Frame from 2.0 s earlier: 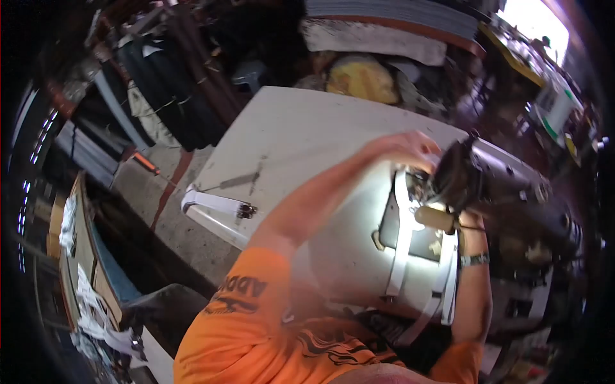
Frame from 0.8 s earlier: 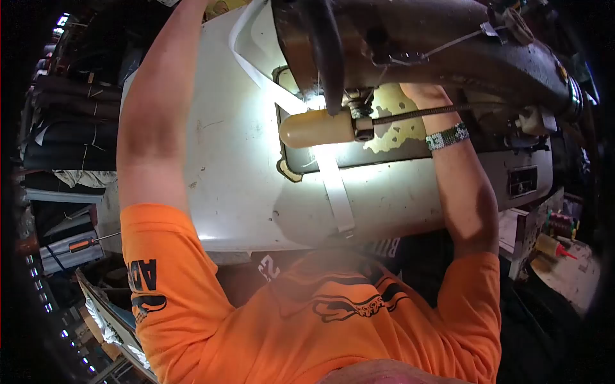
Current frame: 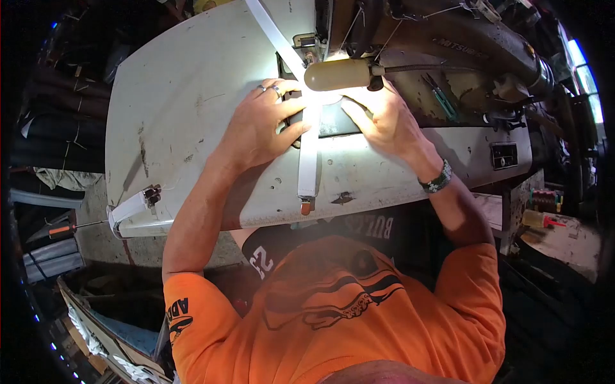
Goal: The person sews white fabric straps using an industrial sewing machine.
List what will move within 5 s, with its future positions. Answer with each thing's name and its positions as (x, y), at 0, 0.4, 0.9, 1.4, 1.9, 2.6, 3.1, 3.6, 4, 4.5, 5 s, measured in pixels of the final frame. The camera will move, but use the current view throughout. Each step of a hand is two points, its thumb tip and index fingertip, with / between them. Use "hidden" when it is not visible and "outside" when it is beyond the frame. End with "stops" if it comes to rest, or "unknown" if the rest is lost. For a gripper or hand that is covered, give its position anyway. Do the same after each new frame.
white fabric strap with metal clip: (307, 86) (310, 95) (313, 99) (312, 99) (314, 100) (312, 94) (313, 92) (307, 81) (302, 92) (315, 93) (317, 95)
left hand: (307, 125)/(308, 101) (314, 146)/(312, 111) (317, 141)/(311, 102) (317, 141)/(308, 103) (316, 142)/(309, 101) (315, 143)/(304, 101) (315, 144)/(304, 101) (295, 57)/(303, 50) (284, 80)/(286, 67) (312, 93)/(302, 76) (315, 99)/(306, 78)
right hand: (351, 105)/(351, 96) (341, 118)/(333, 105) (347, 112)/(336, 99) (348, 114)/(336, 100) (347, 114)/(336, 101) (346, 113)/(333, 100) (347, 112)/(335, 99) (332, 140)/(324, 124) (373, 124)/(366, 114) (335, 91)/(337, 69) unknown

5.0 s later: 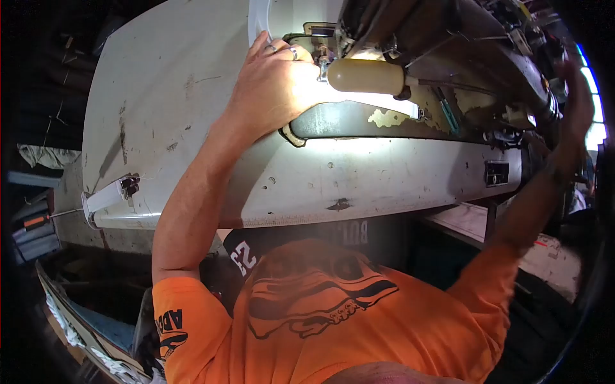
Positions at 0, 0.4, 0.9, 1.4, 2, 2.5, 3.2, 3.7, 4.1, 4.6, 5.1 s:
white fabric strap with metal clip: (325, 90) (326, 89) (324, 89) (325, 91) (325, 92) (319, 88) (315, 78) (312, 73) (313, 72) (284, 54) (259, 37)
sewing machine handwheel: (557, 101) (554, 102) (549, 103) (552, 105) (550, 106) (549, 110) (550, 106) (551, 105) (552, 103) (548, 98) (550, 107)
left hand: (322, 94)/(314, 70) (323, 93)/(313, 71) (321, 93)/(311, 70) (319, 92)/(309, 68) (319, 94)/(309, 70) (317, 96)/(306, 68) (313, 86)/(303, 59) (309, 81)/(303, 68) (311, 79)/(309, 69) (281, 64)/(283, 44) (254, 48)/(249, 25)

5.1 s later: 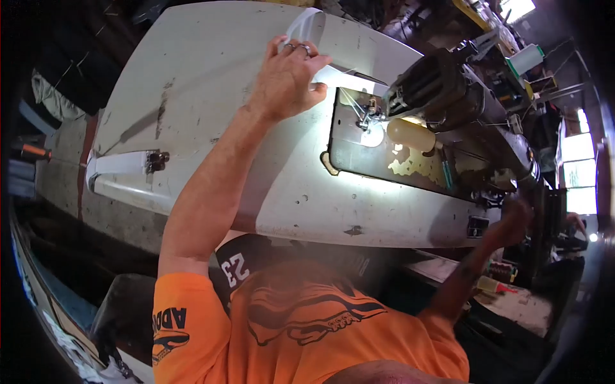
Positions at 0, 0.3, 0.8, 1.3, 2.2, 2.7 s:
white fabric strap with metal clip: (325, 73) (330, 72) (333, 79) (330, 76) (323, 35) (193, 56)
left hand: (317, 81)/(321, 60) (328, 82)/(329, 66) (336, 66)/(320, 78) (336, 59)/(311, 84) (340, 83)/(326, 76) (159, 64)/(166, 59)
right hand: (515, 194)/(513, 187) (397, 135)/(396, 117) (395, 129)/(393, 117) (395, 129)/(394, 119) (394, 132)/(395, 126) (393, 128)/(395, 124)

